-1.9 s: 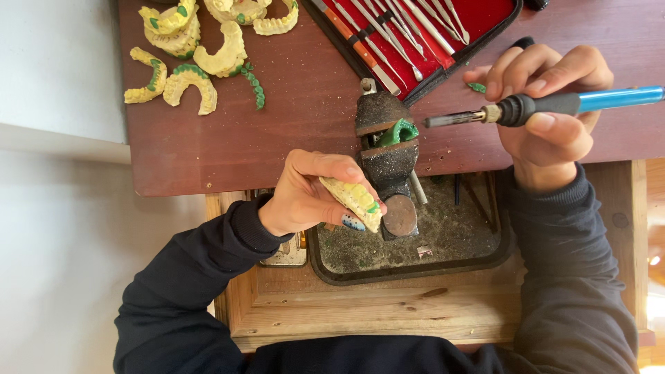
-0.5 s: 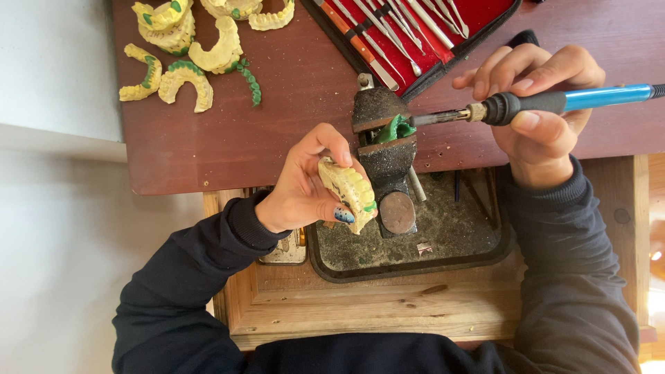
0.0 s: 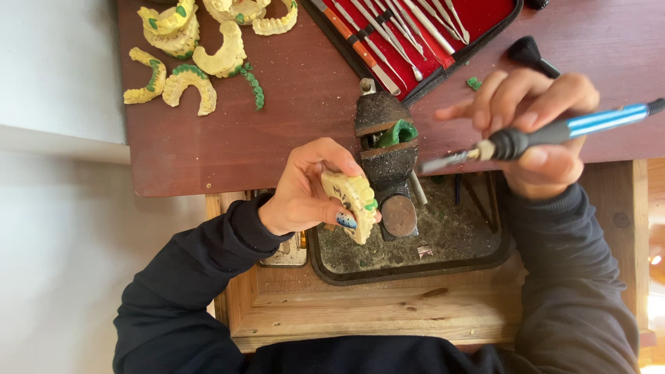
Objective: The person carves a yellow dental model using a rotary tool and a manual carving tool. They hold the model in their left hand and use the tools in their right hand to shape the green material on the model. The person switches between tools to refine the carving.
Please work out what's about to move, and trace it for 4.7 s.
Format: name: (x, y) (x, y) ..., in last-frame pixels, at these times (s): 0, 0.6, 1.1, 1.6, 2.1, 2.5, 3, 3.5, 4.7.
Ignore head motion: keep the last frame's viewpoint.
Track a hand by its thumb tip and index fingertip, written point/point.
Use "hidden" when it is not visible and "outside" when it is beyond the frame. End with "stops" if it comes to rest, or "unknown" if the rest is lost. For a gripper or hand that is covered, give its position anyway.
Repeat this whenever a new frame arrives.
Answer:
yellow dental model with green wax and black lettering: (352, 202) (357, 203) (358, 202) (358, 203) (358, 202) (358, 202) (357, 203) (357, 202) (352, 183)
blue and black electric wax pen: (543, 136) (506, 161) (504, 160) (504, 159) (505, 158) (504, 158) (503, 156) (504, 156) (539, 113)
right hand: (528, 156)/(530, 124) (493, 179)/(494, 153) (491, 178)/(495, 152) (490, 178)/(493, 152) (492, 177)/(495, 151) (490, 177)/(494, 151) (491, 176)/(494, 150) (491, 175)/(495, 149) (521, 123)/(527, 100)

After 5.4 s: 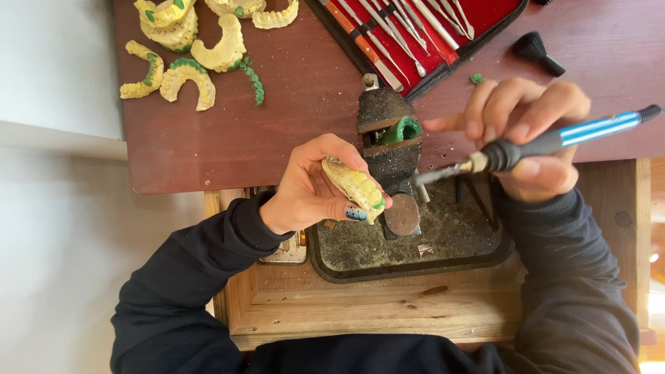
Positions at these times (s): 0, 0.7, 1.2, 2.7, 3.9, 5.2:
blue and black electric wax pen: (537, 144) (519, 159) stops
right hand: (516, 164)/(523, 137) (501, 178)/(501, 153) stops

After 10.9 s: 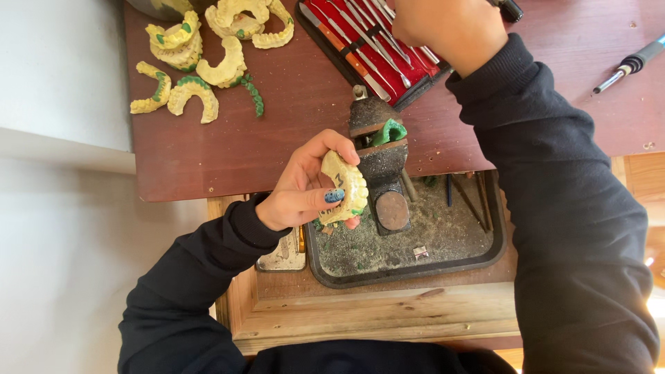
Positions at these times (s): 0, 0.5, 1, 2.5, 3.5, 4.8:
silver carving knife: (427, 53) (427, 53) (396, 23) (448, 210) (438, 214) (425, 220)

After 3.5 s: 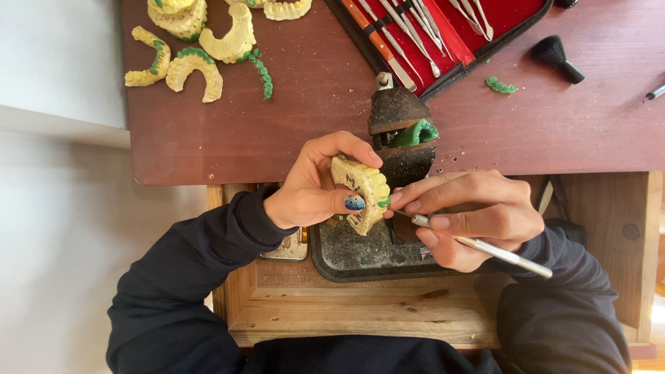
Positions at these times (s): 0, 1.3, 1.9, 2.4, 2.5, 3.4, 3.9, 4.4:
silver carving knife: (475, 243) (458, 247) (458, 250) (462, 254) (462, 254) (466, 248) stops

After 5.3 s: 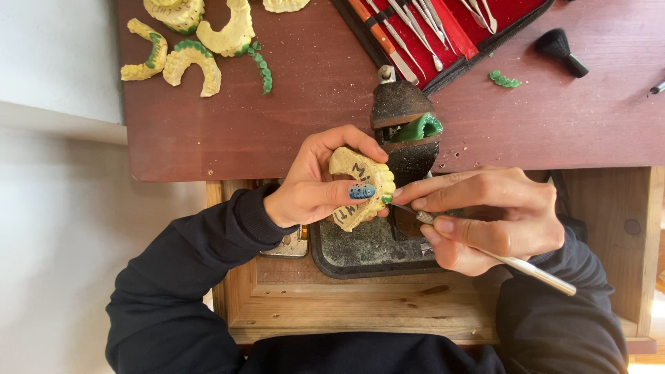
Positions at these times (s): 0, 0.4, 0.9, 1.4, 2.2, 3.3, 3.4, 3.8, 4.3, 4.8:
yellow dental model with green wax and black lettering: (369, 186) (370, 186) (369, 187) (369, 189) (367, 189) (363, 188) (362, 188) (363, 199) (379, 212) (369, 203)
silver carving knife: (484, 248) (487, 251) (490, 249) (490, 232) (486, 231) (488, 231) (490, 234) (505, 248) (494, 279) (493, 276)
left hand: (363, 191)/(380, 160) (366, 193)/(381, 161) (364, 193)/(381, 159) (361, 194)/(380, 162) (358, 198)/(374, 161) (355, 205)/(371, 161) (354, 208)/(371, 164) (352, 221)/(357, 184) (377, 229)/(348, 212) (361, 226)/(368, 188)
right hand: (428, 222)/(445, 232) (430, 224)/(445, 232) (432, 224)/(445, 231) (431, 221)/(444, 222) (429, 219)/(444, 222) (436, 226)/(452, 221) (437, 226)/(453, 222) (450, 233)/(468, 231) (436, 256)/(455, 253) (434, 253)/(455, 251)

